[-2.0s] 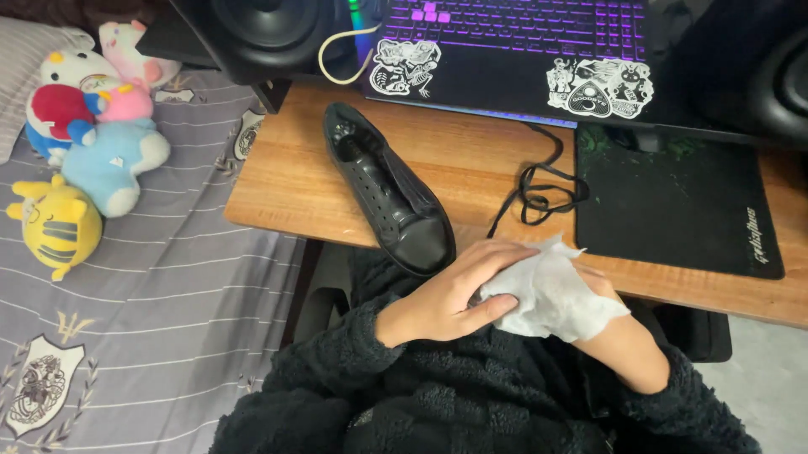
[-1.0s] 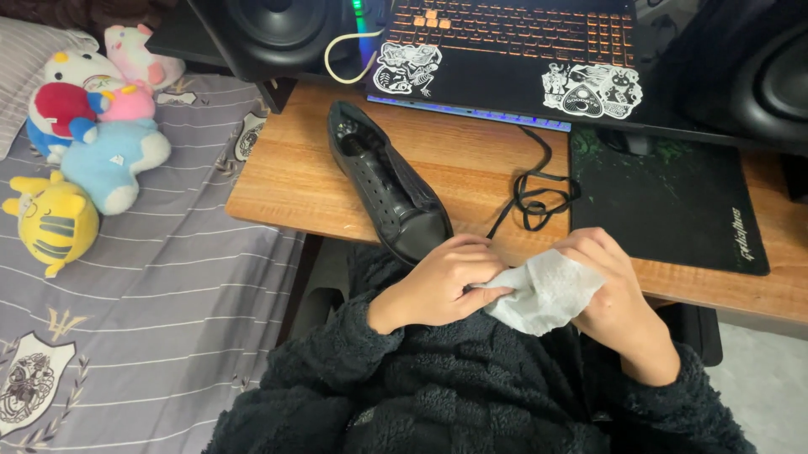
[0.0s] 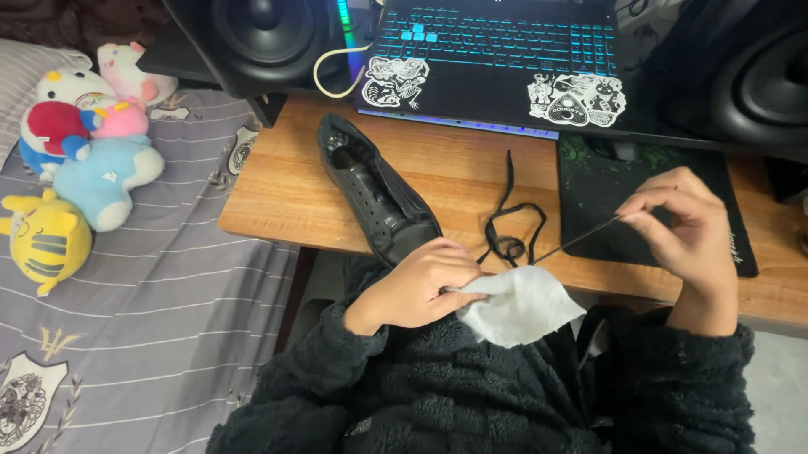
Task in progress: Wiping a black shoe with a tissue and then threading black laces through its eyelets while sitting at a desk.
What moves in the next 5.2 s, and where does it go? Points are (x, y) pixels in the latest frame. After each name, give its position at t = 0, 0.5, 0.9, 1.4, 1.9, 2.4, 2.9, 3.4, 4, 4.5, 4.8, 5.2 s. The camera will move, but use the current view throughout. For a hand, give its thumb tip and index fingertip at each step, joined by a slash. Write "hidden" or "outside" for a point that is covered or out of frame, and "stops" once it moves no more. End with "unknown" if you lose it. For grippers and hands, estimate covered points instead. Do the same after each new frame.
white tissue: (518, 305) (497, 310) (440, 316) (439, 277) (500, 278) (488, 287) (482, 291) (499, 284) (516, 311) (495, 326) (489, 334) (505, 302)
black shoelace: (518, 236) (531, 258) (559, 243) (551, 208) (539, 207) (531, 218) (541, 216) (519, 211) (531, 227) (554, 232) (552, 229) (526, 217)
left hand: (486, 298)/(457, 303) (461, 296)/(458, 303) (415, 299)/(427, 290) (412, 268)/(391, 283) (466, 275)/(457, 276) (453, 274)/(427, 285) (450, 275)/(430, 289) (465, 274)/(451, 288) (485, 302)/(468, 310) (477, 309)/(444, 316) (476, 317)/(442, 322) (488, 292)/(454, 301)
right hand: (622, 210)/(625, 212) (684, 183)/(692, 185) (737, 177)/(744, 175) (621, 177)/(622, 171) (509, 275)/(504, 252) (572, 257)/(586, 281) (603, 170)/(610, 201) (547, 252)/(539, 230) (547, 283)/(548, 291) (633, 176)/(625, 207) (630, 159)/(620, 189) (555, 245)/(535, 212)

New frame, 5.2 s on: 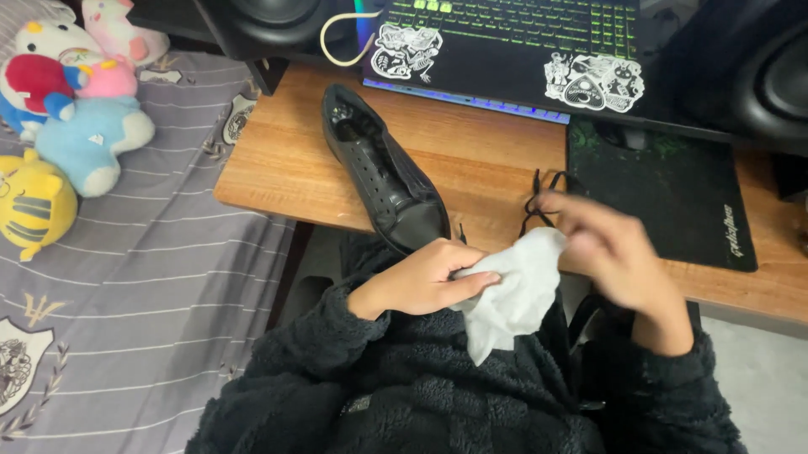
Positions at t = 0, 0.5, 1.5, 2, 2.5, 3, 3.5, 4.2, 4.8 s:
white tissue: (513, 291) (512, 303) (504, 272) (495, 277) (508, 289) (511, 293) (518, 267) (513, 282) (498, 206)
black shoelace: (539, 206) (556, 211) (543, 190) (549, 209) (554, 208) (562, 206) (528, 198) (555, 205) (549, 201)
left hand: (496, 280)/(459, 288) (490, 286)/(458, 295) (485, 257)/(459, 274) (482, 261)/(453, 275) (485, 274)/(445, 282) (487, 278)/(446, 285) (486, 257)/(458, 276) (487, 268)/(449, 279) (470, 220)/(473, 223)
right hand: (565, 236)/(546, 201) (575, 258)/(603, 277) (543, 212)/(544, 230) (517, 250)/(529, 283) (593, 226)/(617, 251) (652, 174)/(648, 218) (541, 242)/(533, 225) (643, 190)/(638, 221) (513, 281)/(516, 207)

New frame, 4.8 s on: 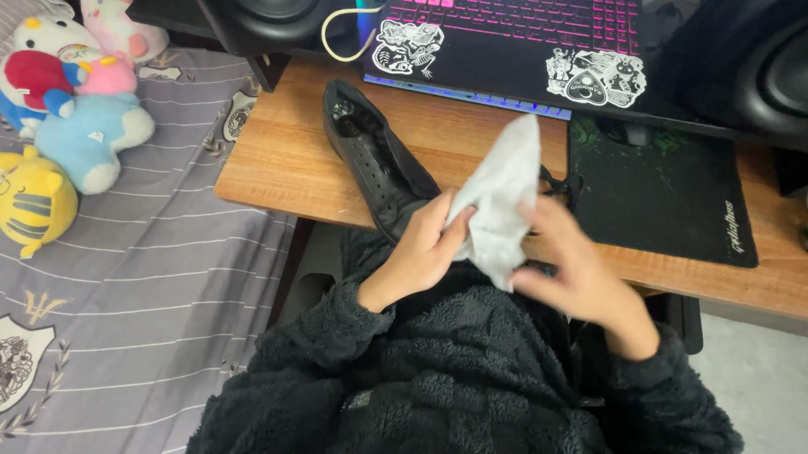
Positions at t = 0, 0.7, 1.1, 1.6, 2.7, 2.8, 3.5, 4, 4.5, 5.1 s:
black leather shoe: (381, 160) (389, 164) (389, 162) (410, 165) (407, 174) stops
white tissue: (501, 202) (646, 181) (652, 184) stops
black shoelace: (559, 187) (559, 187) (531, 209) (534, 208) (539, 207) (540, 208) (539, 211) (539, 213) (538, 210) (510, 216)
left hand: (473, 216)/(475, 219) (417, 190)/(393, 184) (429, 192)/(412, 194) (443, 208)/(426, 207) (438, 204)/(427, 204) (442, 211)/(428, 206) (443, 207)/(429, 210) (441, 202)/(429, 207) (430, 206)/(423, 204) (426, 195)/(426, 196)
right hand: (515, 277)/(518, 203) (652, 184)/(709, 149) (536, 171)/(552, 148) (521, 156)/(523, 148) (447, 201)/(444, 196) (446, 201)/(442, 195) (454, 204)/(446, 197) (450, 208)/(455, 210) (441, 207)/(446, 201) (529, 174)/(534, 171)

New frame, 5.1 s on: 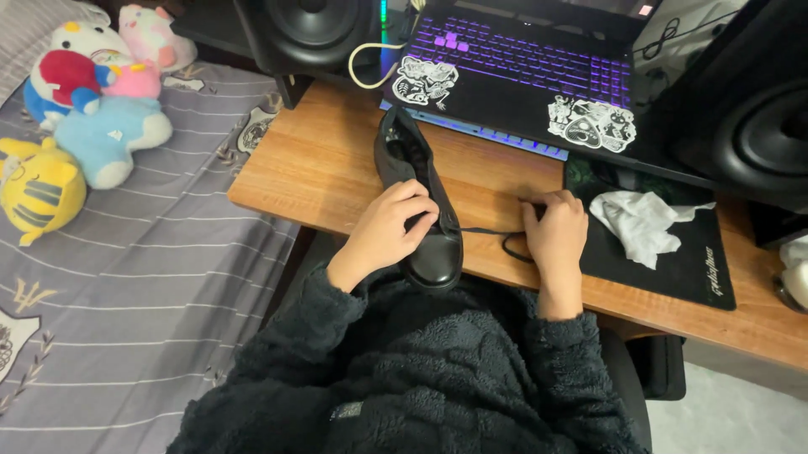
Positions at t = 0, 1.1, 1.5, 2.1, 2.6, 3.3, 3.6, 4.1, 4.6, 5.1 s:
black leather shoe: (418, 197) (391, 197) (384, 205) (383, 204) (383, 204) (405, 211) stops
black shoelace: (513, 240) (517, 230) (513, 224) (515, 222) (512, 224) (517, 223) (518, 225) (519, 224) (520, 224) (530, 218)
left hand: (433, 215)/(434, 216) (419, 233)/(407, 224) (423, 224)/(411, 221) (422, 227)/(414, 222) (418, 227)/(410, 221) (437, 240)/(431, 236) (437, 242)/(431, 236) (432, 239)/(429, 236) (426, 247)/(424, 235) (432, 247)/(426, 234)
right hand: (528, 207)/(534, 204) (434, 238)/(432, 234) (438, 230)/(436, 225) (437, 226)/(440, 224) (428, 230)/(434, 231) (448, 250)/(455, 253) (446, 251)/(452, 255) (441, 241)/(447, 240) (438, 243)/(437, 235) (441, 237)/(447, 236)

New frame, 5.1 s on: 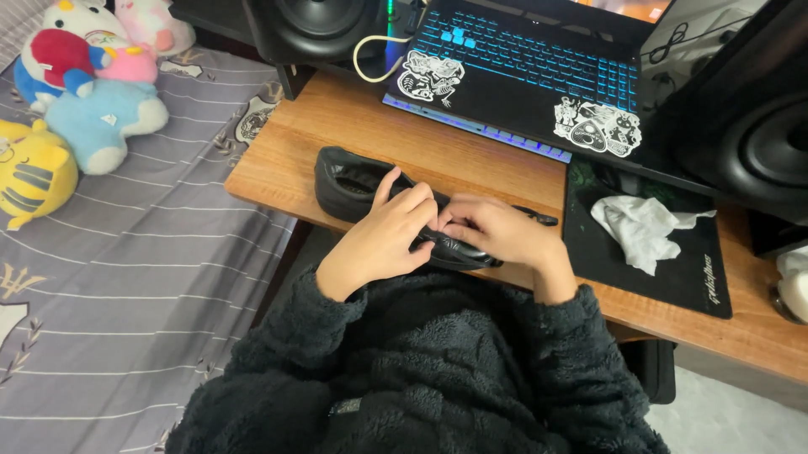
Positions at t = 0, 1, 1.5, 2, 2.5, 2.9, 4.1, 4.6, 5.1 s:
black shoelace: (533, 217) (532, 220) (527, 227) (526, 224) (524, 224) (521, 222) (519, 224) (516, 226) (430, 184)
left hand: (432, 243)/(427, 230) (442, 215)/(430, 222) (443, 197)/(428, 208) (442, 194)/(438, 196) (438, 191)/(436, 186) (435, 181)/(426, 183) (437, 179)/(434, 185) (446, 194)/(443, 192) (431, 175)/(437, 178)
right hand: (442, 233)/(448, 233) (451, 222)/(442, 210) (442, 209)/(445, 206) (447, 194)/(442, 194) (442, 200)/(437, 192) (427, 214)/(437, 200) (430, 214)/(437, 198) (440, 199)/(440, 202) (432, 204)/(435, 197)

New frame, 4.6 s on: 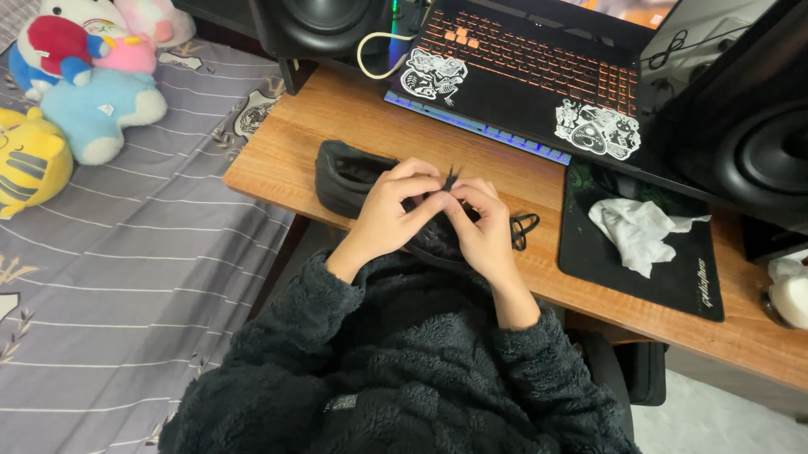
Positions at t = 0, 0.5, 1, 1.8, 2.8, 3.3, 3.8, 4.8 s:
black shoelace: (518, 227) (433, 183) (423, 183) (482, 223) (515, 220) (516, 219) (512, 218) (429, 174)
left hand: (449, 193)/(447, 191) (435, 174)/(441, 177) (443, 183)/(444, 186) (417, 164)/(432, 165) (413, 156)/(424, 154) (424, 168)/(427, 169) (407, 156)/(414, 163) (443, 185)/(441, 171)
right hand: (442, 198)/(442, 202) (434, 204)/(438, 196) (433, 216)/(448, 182) (584, 209)/(586, 196) (425, 192)/(429, 193) (427, 183)/(425, 186) (423, 193)/(424, 191) (435, 190)/(437, 191)

